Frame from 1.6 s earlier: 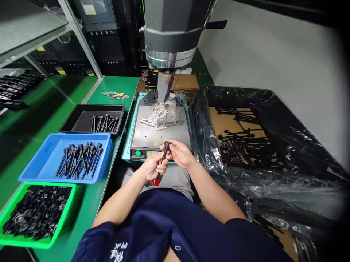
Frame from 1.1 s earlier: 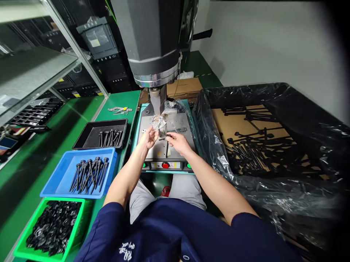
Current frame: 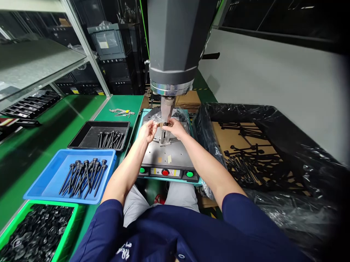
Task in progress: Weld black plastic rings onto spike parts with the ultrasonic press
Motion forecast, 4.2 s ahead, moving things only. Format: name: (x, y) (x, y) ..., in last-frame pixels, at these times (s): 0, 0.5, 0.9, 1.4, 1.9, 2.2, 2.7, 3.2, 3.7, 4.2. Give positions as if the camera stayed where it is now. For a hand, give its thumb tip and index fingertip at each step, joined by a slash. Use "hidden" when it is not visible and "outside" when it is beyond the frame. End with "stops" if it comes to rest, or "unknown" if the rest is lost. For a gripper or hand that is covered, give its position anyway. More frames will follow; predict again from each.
clear plastic film: (161, 121) (164, 127) (165, 124) (164, 130) (164, 130) (164, 130) (164, 130) (165, 131) (163, 129) (165, 124)
left hand: (152, 120)/(152, 120) (151, 126)/(148, 128) (150, 131)/(146, 133) (150, 130)/(148, 134) (147, 170)/(147, 175) (147, 169)/(145, 178) (150, 147)/(151, 154) (153, 130)/(151, 133) (151, 126)/(150, 128) (155, 120)/(155, 120)
right hand: (162, 126)/(165, 123) (174, 128)/(173, 126) (177, 121)/(174, 120) (180, 126)/(181, 123) (189, 173)/(185, 176) (189, 177)/(185, 179) (180, 161)/(176, 163) (172, 139)/(169, 137) (172, 132)/(169, 129) (166, 132)/(164, 130)

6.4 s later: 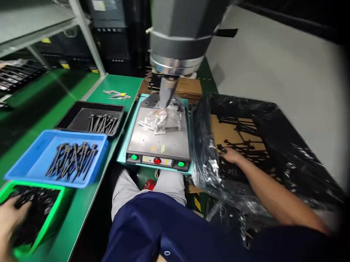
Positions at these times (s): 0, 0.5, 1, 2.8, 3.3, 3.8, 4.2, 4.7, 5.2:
clear plastic film: (161, 119) (161, 119) (161, 119) (161, 119) (161, 119) (161, 119) (161, 119) (160, 118) (160, 110)
black plastic spike: (222, 151) hidden hidden (144, 168) (145, 167) (147, 167) (154, 165) (162, 141) (162, 119)
black plastic ring: hidden hidden (90, 186) (143, 165) (145, 165) (147, 165) (153, 159) (164, 130) (165, 112)

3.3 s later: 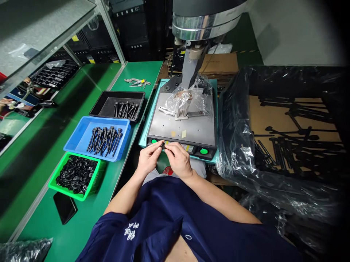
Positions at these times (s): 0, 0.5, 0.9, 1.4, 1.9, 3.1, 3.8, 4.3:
clear plastic film: (185, 101) (185, 101) (185, 101) (181, 101) (181, 92) (181, 102) (184, 104) (184, 104)
black plastic spike: (164, 148) (166, 148) (173, 147) (182, 123) (183, 101) (182, 108) stops
black plastic ring: (164, 146) (166, 146) (172, 141) (184, 112) (186, 93) (185, 95) hidden hidden
left hand: (162, 149)/(164, 143) (166, 151)/(168, 143) (173, 148)/(172, 135) (171, 101)/(168, 104) (171, 92)/(170, 93) (168, 105)/(164, 107) (156, 140)/(155, 147) (160, 138)/(157, 147)
right hand: (168, 149)/(164, 148) (168, 148)/(166, 147) (170, 144)/(169, 136) (182, 112)/(183, 109) (183, 96)/(184, 92) (195, 118)/(201, 112) (201, 152)/(199, 152) (198, 150)/(195, 151)

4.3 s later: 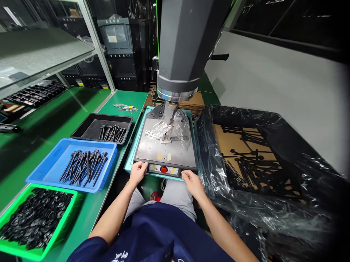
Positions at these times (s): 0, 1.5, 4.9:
clear plastic film: (167, 130) (165, 123) (171, 130)
left hand: (148, 162)/(144, 171) (156, 122)/(155, 124) (112, 183)/(112, 181)
right hand: (183, 172)/(181, 174) (170, 127)/(169, 124) (151, 182)/(154, 181)

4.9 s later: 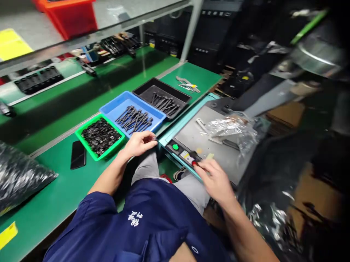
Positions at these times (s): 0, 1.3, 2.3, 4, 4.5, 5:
clear plastic film: (230, 130) (230, 130) (230, 130) hidden hidden (223, 115)
black plastic spike: (197, 158) (204, 170) (205, 164) hidden hidden (234, 125)
black plastic ring: (156, 139) (205, 153) (204, 157) hidden hidden (239, 118)
left hand: (157, 143)/(155, 141) (202, 156)/(203, 154) (202, 160)/(203, 155) unknown
right hand: (194, 164)/(194, 165) (204, 165)/(198, 165) (204, 162)/(200, 166) unknown

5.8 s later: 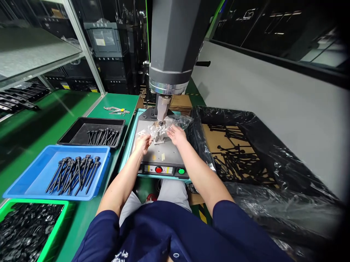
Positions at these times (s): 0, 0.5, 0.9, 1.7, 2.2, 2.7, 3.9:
clear plastic film: (164, 128) (166, 129) (166, 129) (166, 129) (164, 127) (165, 126) (163, 137)
black plastic spike: (160, 132) (160, 132) (160, 132) (160, 132) (160, 132) (161, 132) (124, 163)
black plastic ring: (161, 124) hidden hidden hidden hidden (163, 126) (131, 153)
left hand: (150, 135)/(148, 136) (139, 152)/(138, 156) (141, 167)/(140, 172) (154, 137)/(156, 141) (151, 133)/(150, 135) (151, 130)/(150, 132) (127, 169)/(128, 168)
right hand: (171, 124)/(172, 126) (178, 157)/(177, 161) (179, 171)/(177, 174) (167, 143)/(166, 140) (164, 132)/(164, 128) (162, 127)/(162, 124) (144, 154)/(144, 152)

